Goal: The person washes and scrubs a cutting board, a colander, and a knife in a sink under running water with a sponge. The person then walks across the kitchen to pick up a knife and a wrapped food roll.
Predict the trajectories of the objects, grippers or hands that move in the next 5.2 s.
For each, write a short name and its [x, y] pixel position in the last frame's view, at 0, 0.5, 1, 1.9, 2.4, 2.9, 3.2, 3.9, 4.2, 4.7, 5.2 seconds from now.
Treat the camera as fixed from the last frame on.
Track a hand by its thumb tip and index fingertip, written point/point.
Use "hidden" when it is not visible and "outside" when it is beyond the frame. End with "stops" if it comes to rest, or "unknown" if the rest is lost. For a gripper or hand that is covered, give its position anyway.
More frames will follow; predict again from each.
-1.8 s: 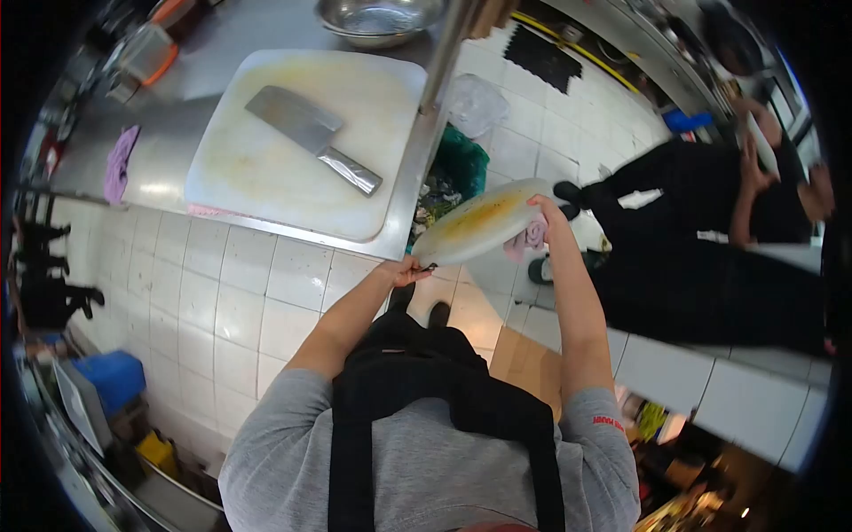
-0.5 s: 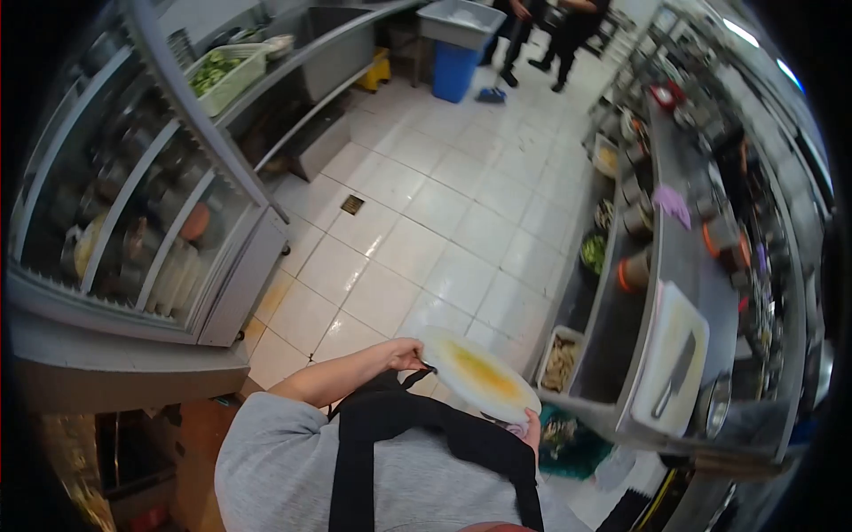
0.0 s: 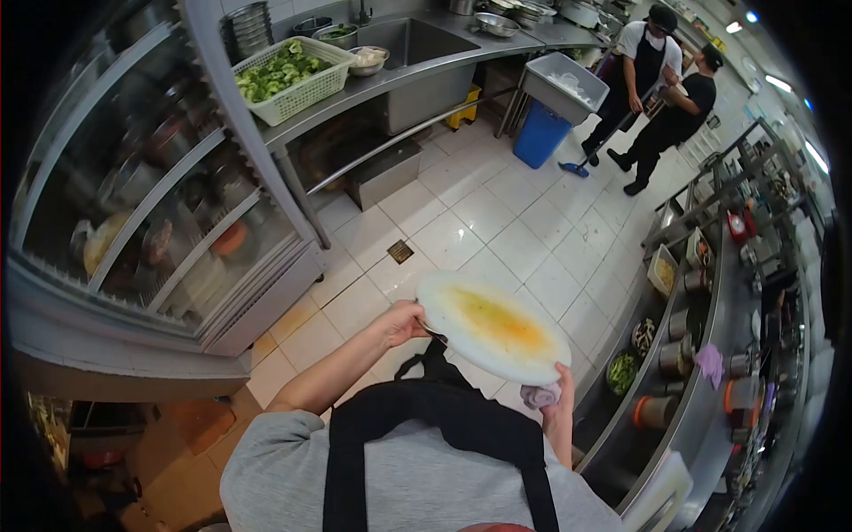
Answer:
round white stained cutting board: [493, 327] [476, 130] [463, 47] [411, 78] [407, 113] [409, 93] stops
pale pink cloth: [539, 395] [550, 157] [516, 50] [447, 68] [424, 41] [379, 20] [387, 22] [393, 22] [388, 14] [393, 18] [384, 21]
left hand: [428, 313]/[438, 310] [427, 120]/[426, 116] [425, 36]/[425, 35] [412, 79]/[408, 81] [412, 128]/[410, 132] [384, 36]/[386, 38] [376, 24]/[381, 23] [389, 11]/[388, 13] [383, 6]/[382, 7] [389, 4]/[385, 8] [372, 19]/[375, 21]
right hand: [557, 360]/[541, 350] [546, 123]/[532, 131] [510, 30]/[503, 36] [433, 59]/[434, 65] [412, 33]/[408, 34] [374, 11]/[368, 9] [380, 13]/[376, 10] [391, 15]/[390, 19] [389, 12]/[387, 13] [390, 3]/[388, 7] [376, 5]/[377, 11]

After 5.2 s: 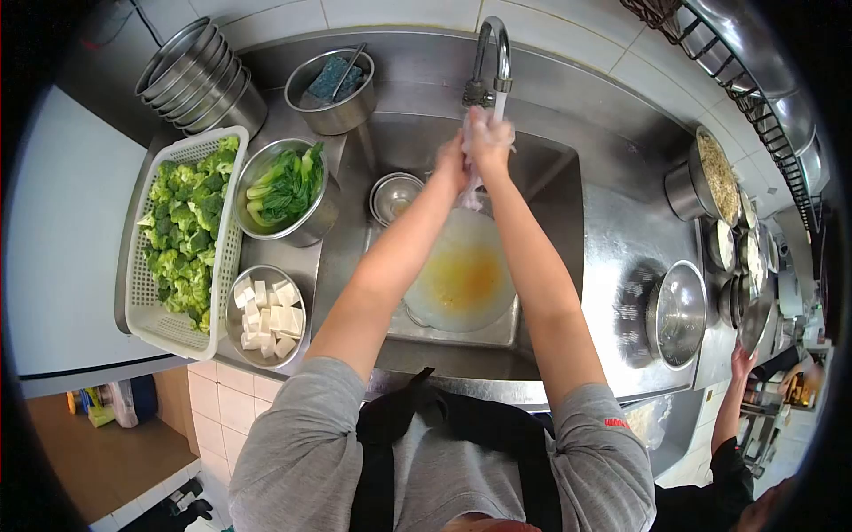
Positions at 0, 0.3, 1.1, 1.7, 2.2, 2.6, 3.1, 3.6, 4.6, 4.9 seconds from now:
pale pink cloth: [477, 154] [485, 181] [485, 152] [495, 166] [477, 254] [569, 302] [643, 346] [686, 373] [691, 368] [691, 368]
steel colander: [678, 314] [678, 314] [678, 314] [678, 314] [678, 314] [678, 314] [676, 314] [582, 222] [470, 213] [503, 192]
left hand: [464, 125]/[471, 132] [487, 95]/[495, 101] [476, 123]/[496, 132] [517, 174]/[513, 165] [527, 244]/[513, 256] [568, 300]/[543, 306] [684, 279]/[670, 259] [550, 224]/[553, 217] [454, 164]/[462, 148] [503, 150]/[515, 143]
right hand: [473, 107]/[476, 117] [492, 117]/[496, 125] [501, 151]/[506, 145] [509, 145]/[499, 141] [457, 302]/[463, 296] [469, 320]/[475, 315] [623, 342]/[617, 335] [710, 355]/[721, 357] [480, 234]/[479, 236] [533, 250]/[529, 249]

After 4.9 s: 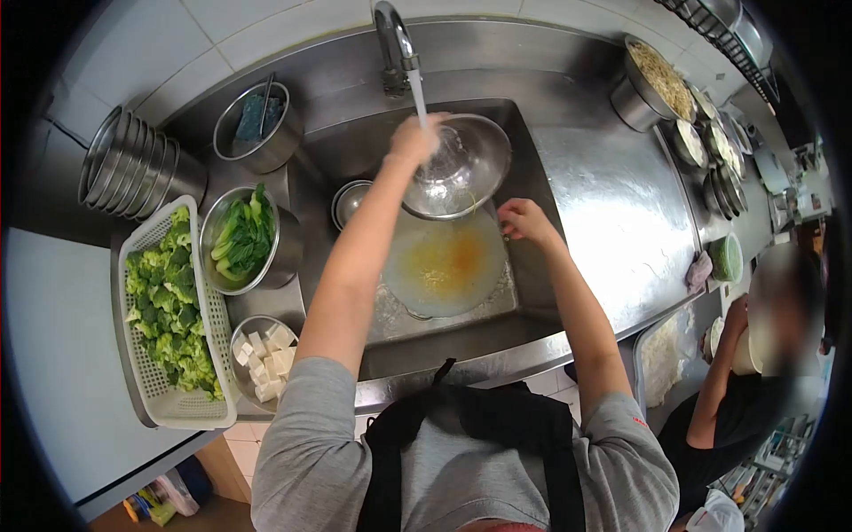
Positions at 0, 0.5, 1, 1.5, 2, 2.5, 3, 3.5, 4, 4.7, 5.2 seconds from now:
round white stained cutting board: [443, 258] [443, 258] [443, 258] [443, 258] [443, 258] [439, 254] [443, 246] [457, 208] [498, 191] [547, 208] [585, 231]
steel colander: [453, 165] [458, 195] [714, 191] hidden hidden hidden hidden hidden hidden hidden hidden
left hand: [437, 125]/[446, 114] [447, 146]/[461, 133] [445, 287]/[417, 246] [466, 306]/[440, 272] [417, 310]/[389, 290] [392, 297]/[396, 307] [400, 288]/[414, 296] [442, 191]/[440, 192] [469, 142]/[466, 142] [470, 234]/[469, 213] [529, 265]/[522, 262]
right hand: [501, 210]/[497, 211] [495, 181]/[492, 171] [762, 192]/[779, 180] unknown

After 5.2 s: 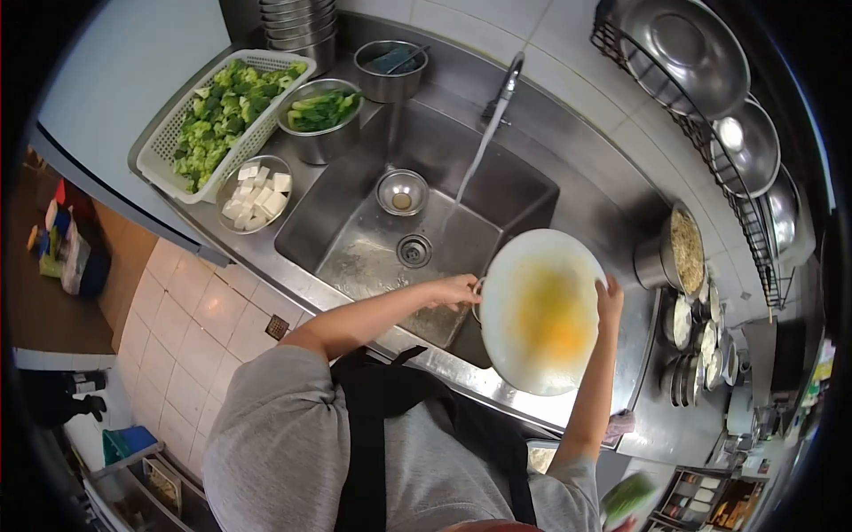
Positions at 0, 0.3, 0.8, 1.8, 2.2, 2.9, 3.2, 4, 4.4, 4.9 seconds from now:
round white stained cutting board: [543, 311] [549, 310] [549, 310] [549, 310] [549, 310] [549, 310] [549, 310] [548, 310] [556, 297] [555, 299]
blue-grey sponge: [393, 59] [393, 59] [394, 60] [395, 64] [392, 42] [402, 56] [412, 75] [535, 317] [537, 302] [578, 290]
left hand: [482, 287]/[478, 286] [434, 173]/[440, 162] [411, 66]/[424, 63] [388, 61]/[402, 63] [398, 37]/[406, 33] [408, 51]/[415, 49] [424, 68]/[430, 61] [502, 273]/[497, 272] [516, 263]/[507, 248] [513, 276]/[506, 258]
right hand: [596, 278]/[607, 270] [493, 171]/[493, 167] [507, 134]/[507, 135] [518, 113]/[519, 113] [517, 112]/[518, 111] [506, 128]/[531, 118] [467, 140]/[490, 134] [533, 318]/[548, 304] [544, 303]/[544, 295] [574, 287]/[577, 280]

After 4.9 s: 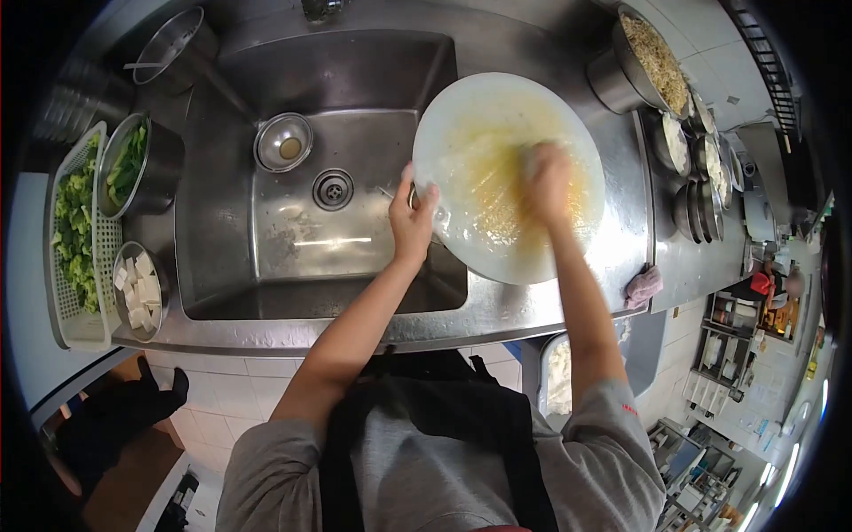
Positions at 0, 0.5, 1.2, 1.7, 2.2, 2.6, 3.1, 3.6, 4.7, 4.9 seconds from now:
round white stained cutting board: [509, 178] [508, 193] [507, 192] [508, 189] [498, 183] [494, 178] [493, 171] [488, 189] [502, 188] [493, 183]
blue-grey sponge: [532, 162] [508, 115] [460, 126] [535, 176] [505, 230] [487, 203] [466, 192] [422, 181] [545, 136] [461, 225]
left hand: [435, 184]/[416, 162] [431, 203]/[422, 190] [421, 213]/[418, 206] [430, 212]/[418, 197] [422, 210]/[397, 189] [423, 210]/[394, 191] [411, 182]/[410, 175] [421, 209]/[406, 189] [412, 208]/[418, 199] [406, 208]/[409, 198]
right hand: [527, 155]/[527, 145] [493, 132]/[488, 122] [454, 138]/[453, 131] [535, 186]/[536, 180] [511, 230]/[509, 224] [495, 211]/[493, 206] [474, 192]/[473, 173] [423, 171]/[417, 152] [532, 143]/[533, 137] [472, 226]/[471, 214]

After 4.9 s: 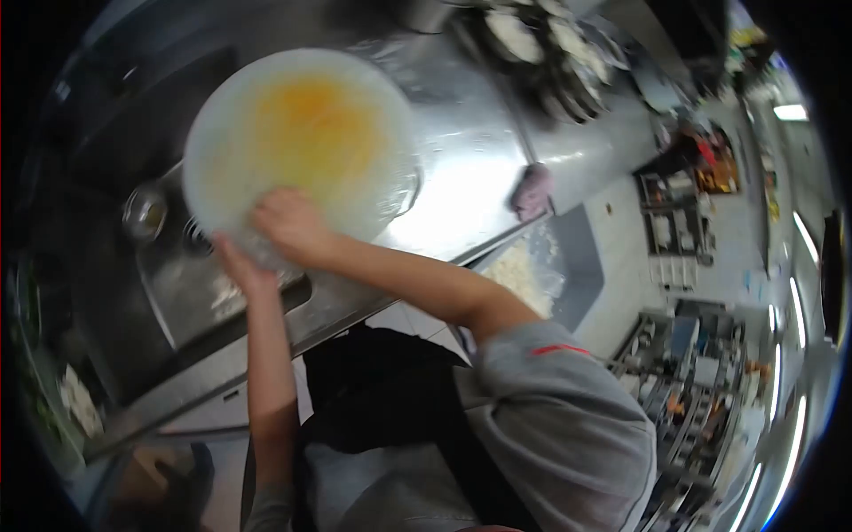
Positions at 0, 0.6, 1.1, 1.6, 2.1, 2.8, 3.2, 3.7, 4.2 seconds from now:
round white stained cutting board: [301, 160] [292, 160] [285, 167] [278, 174] [281, 174] [312, 165] [339, 165] [342, 178] [338, 174]
blue-grey sponge: [266, 217] [347, 136] [257, 83] [222, 158] [254, 203] [262, 89] [402, 172] [361, 128] [378, 95]
left hand: [219, 226]/[229, 215] [242, 215]/[226, 204] [213, 209]/[212, 195] [204, 217]/[216, 199] [205, 218]/[217, 202] [256, 216]/[244, 199] [243, 163]/[240, 151] [250, 211]/[248, 199] [252, 189]/[252, 180]
right hand: [278, 212]/[271, 201] [341, 134]/[339, 135] [254, 101]/[251, 98] [223, 159]/[215, 157] [253, 179]/[243, 176] [256, 100]/[255, 92] [386, 175]/[393, 153] [356, 138]/[358, 134] [362, 108]/[361, 106]

